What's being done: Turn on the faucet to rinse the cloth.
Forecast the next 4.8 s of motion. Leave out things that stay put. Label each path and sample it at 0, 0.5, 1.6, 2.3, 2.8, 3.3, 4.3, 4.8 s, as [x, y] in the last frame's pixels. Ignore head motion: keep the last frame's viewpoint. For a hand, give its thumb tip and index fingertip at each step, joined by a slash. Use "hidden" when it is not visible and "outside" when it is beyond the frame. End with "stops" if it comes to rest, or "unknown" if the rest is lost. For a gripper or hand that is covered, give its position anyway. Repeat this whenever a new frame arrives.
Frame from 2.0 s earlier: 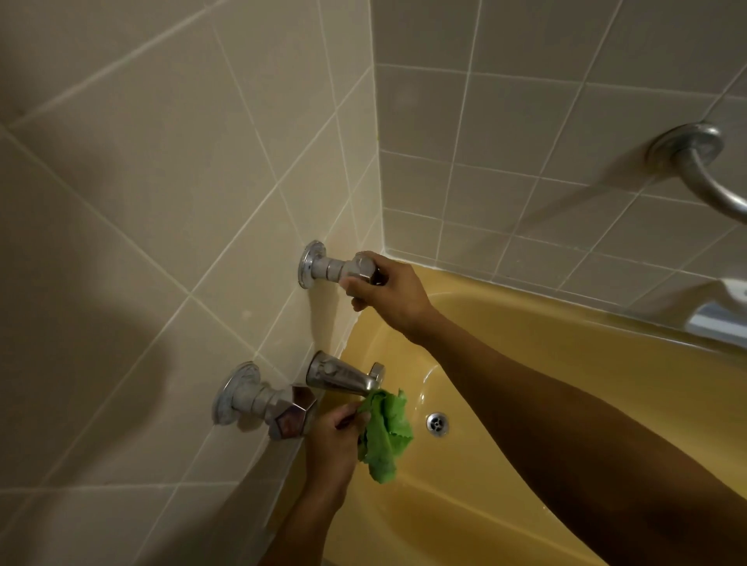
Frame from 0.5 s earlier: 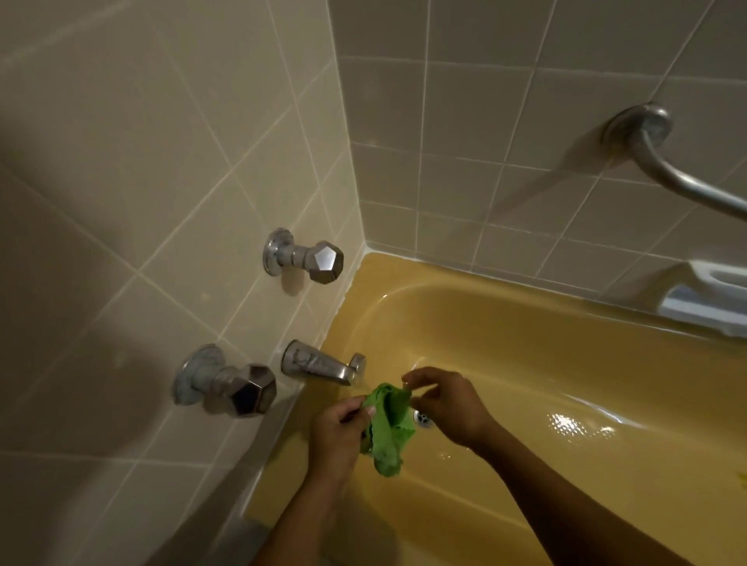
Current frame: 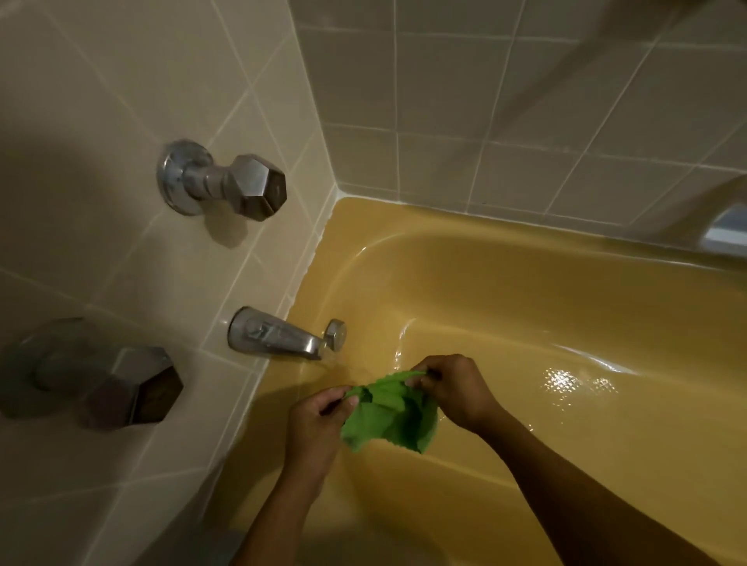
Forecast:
green cloth: [391, 413] [370, 385] [368, 379] [350, 387] [373, 383] [343, 380] [389, 372] [398, 381]
left hand: [354, 398]/[352, 385] [340, 372]/[340, 364] [360, 362]/[364, 359] [341, 357]/[340, 350] [365, 358]/[365, 350] [316, 358]/[322, 356] [356, 336]/[359, 337] [359, 359]/[362, 356]
right hand: [412, 382]/[410, 386] [389, 353]/[389, 367] [374, 344]/[375, 353] [358, 362]/[353, 361] [379, 366]/[377, 364] [348, 377]/[348, 372] [429, 374]/[432, 366] [418, 367]/[419, 370]

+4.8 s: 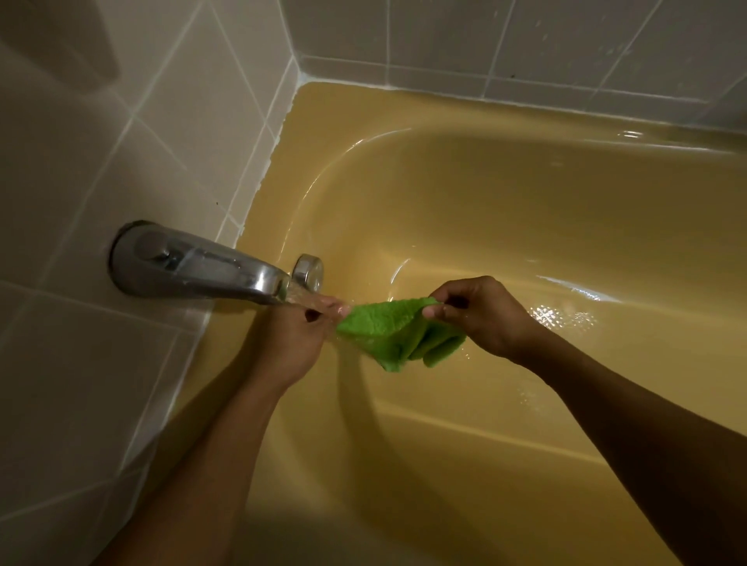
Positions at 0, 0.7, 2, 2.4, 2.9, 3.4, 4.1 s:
green cloth: [399, 331] [344, 346] [278, 371] [297, 357] [405, 317] [463, 314] [448, 316]
left hand: [342, 305]/[347, 301] [303, 320]/[310, 313] [176, 371]/[185, 368] [232, 348]/[232, 339] [345, 289]/[343, 288] [373, 308]/[367, 315] [361, 288]/[356, 294]
right hand: [427, 311]/[429, 315] [322, 309]/[317, 304] [284, 314]/[321, 321] [294, 305]/[320, 317] [458, 280]/[450, 284] [515, 258]/[506, 261] [549, 283]/[553, 278]

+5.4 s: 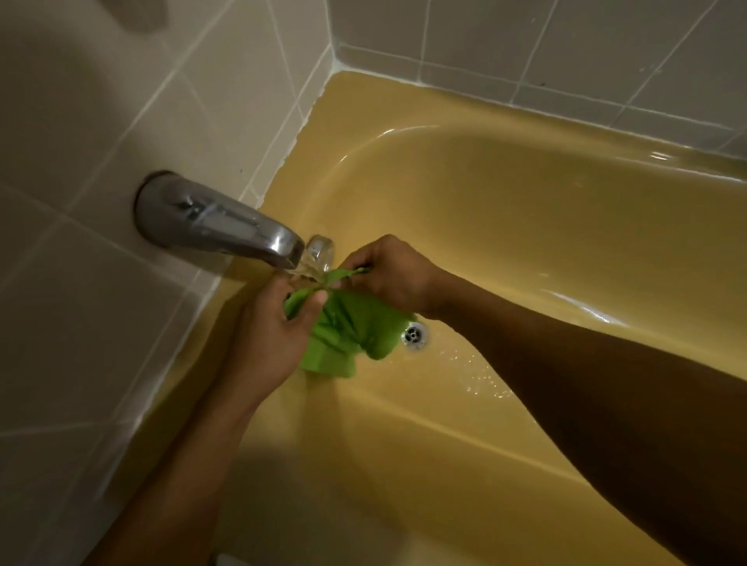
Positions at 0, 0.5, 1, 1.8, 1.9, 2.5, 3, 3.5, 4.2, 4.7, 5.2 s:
green cloth: [350, 323] [292, 328] [337, 345] [353, 316] [348, 319] [363, 325] [309, 321] [319, 313] [381, 303] [335, 314] [281, 324]
left hand: [319, 290]/[317, 276] [242, 294]/[248, 294] [331, 296]/[327, 269] [318, 267]/[325, 276] [310, 278]/[319, 287] [316, 286]/[324, 289] [239, 282]/[251, 277] [237, 293]/[240, 300] [377, 287]/[372, 235] [311, 287]/[317, 286] [219, 287]/[221, 290]
right hand: [338, 283]/[334, 285] [309, 292]/[338, 294] [329, 289]/[339, 296] [365, 291]/[364, 295] [361, 286]/[360, 293] [343, 293]/[344, 289] [334, 305]/[355, 308] [378, 273]/[381, 291] [384, 252]/[389, 275] [352, 290]/[360, 288] [324, 294]/[340, 289]

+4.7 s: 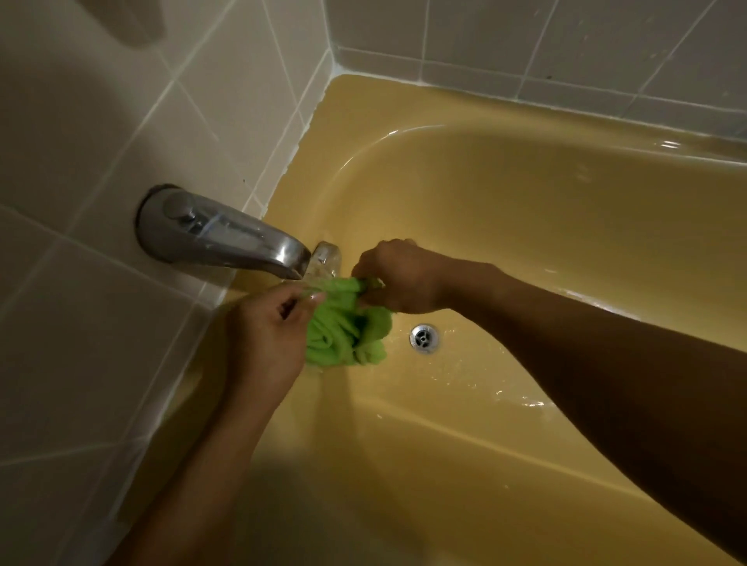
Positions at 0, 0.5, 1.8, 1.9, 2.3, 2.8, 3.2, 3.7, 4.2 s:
green cloth: [343, 323] [288, 337] [420, 289] [427, 289] [470, 288] [450, 300] [401, 324] [399, 325] [415, 321]
left hand: [318, 297]/[324, 296] [225, 301]/[226, 304] [333, 321]/[346, 262] [329, 312]/[340, 275] [376, 299]/[371, 289] [358, 269]/[359, 263] [387, 284]/[379, 279] [365, 299]/[387, 285] [399, 316]/[389, 306]
right hand: [360, 298]/[368, 295] [332, 304]/[348, 298] [503, 228]/[493, 231] [540, 226]/[526, 223] [607, 239]/[592, 232] [596, 269]/[580, 265] [413, 291]/[403, 294] [397, 304]/[385, 299] [448, 296]/[429, 290]

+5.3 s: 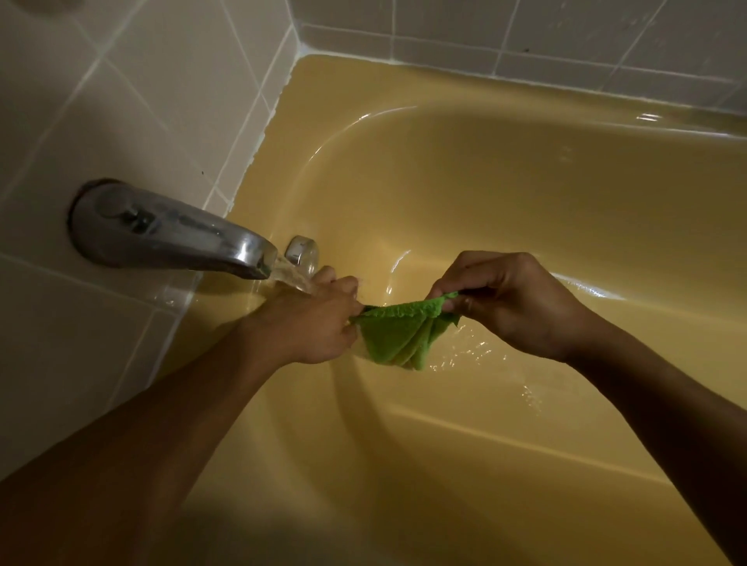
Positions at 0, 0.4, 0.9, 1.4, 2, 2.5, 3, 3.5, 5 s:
green cloth: [403, 330] [408, 309] [361, 305] [339, 317] [398, 332] [408, 315] [354, 310] [379, 277] [390, 297]
left hand: [361, 325]/[351, 325] [324, 296]/[341, 287] [359, 302]/[341, 238] [329, 306]/[325, 292] [349, 342]/[355, 280] [369, 318]/[366, 295] [345, 308]/[353, 275] [326, 290]/[332, 286] [352, 270]/[337, 257]
right hand: [448, 306]/[430, 302] [466, 293]/[450, 289] [375, 279]/[358, 276] [385, 292]/[376, 316] [393, 327]/[380, 311] [463, 327]/[436, 305] [359, 336]/[366, 264] [379, 280]/[380, 255] [397, 292]/[420, 263]

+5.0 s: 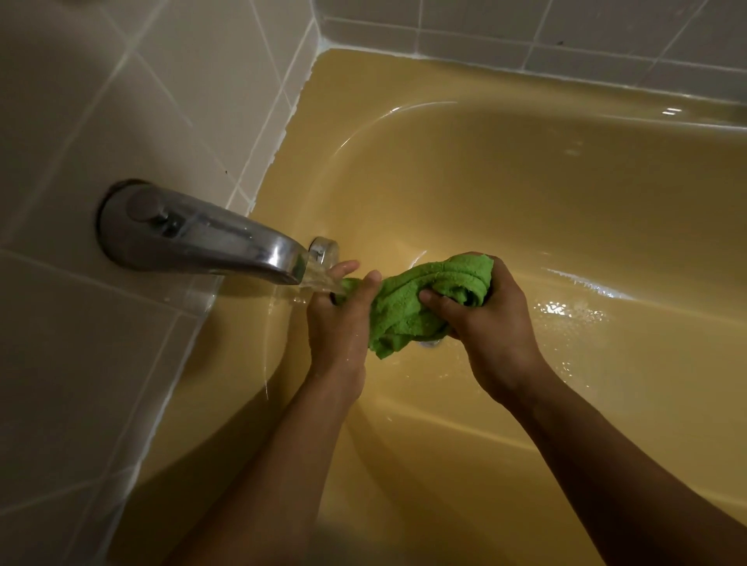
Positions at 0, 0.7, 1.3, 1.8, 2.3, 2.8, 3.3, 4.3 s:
green cloth: [418, 301] [413, 313] [388, 320] [389, 332] [376, 342] [393, 304] [398, 321] [377, 316]
left hand: [377, 272]/[362, 259] [388, 276]/[382, 286] [369, 284]/[356, 278] [359, 269]/[375, 282] [348, 277]/[368, 311] [375, 274]/[364, 267] [365, 278]/[376, 286] [366, 264]/[364, 268]
right hand: [426, 297]/[449, 266] [425, 256]/[430, 275] [402, 275]/[404, 271] [380, 284]/[366, 299] [369, 289]/[368, 318] [418, 276]/[424, 261] [446, 267]/[438, 287] [379, 275]/[362, 275]

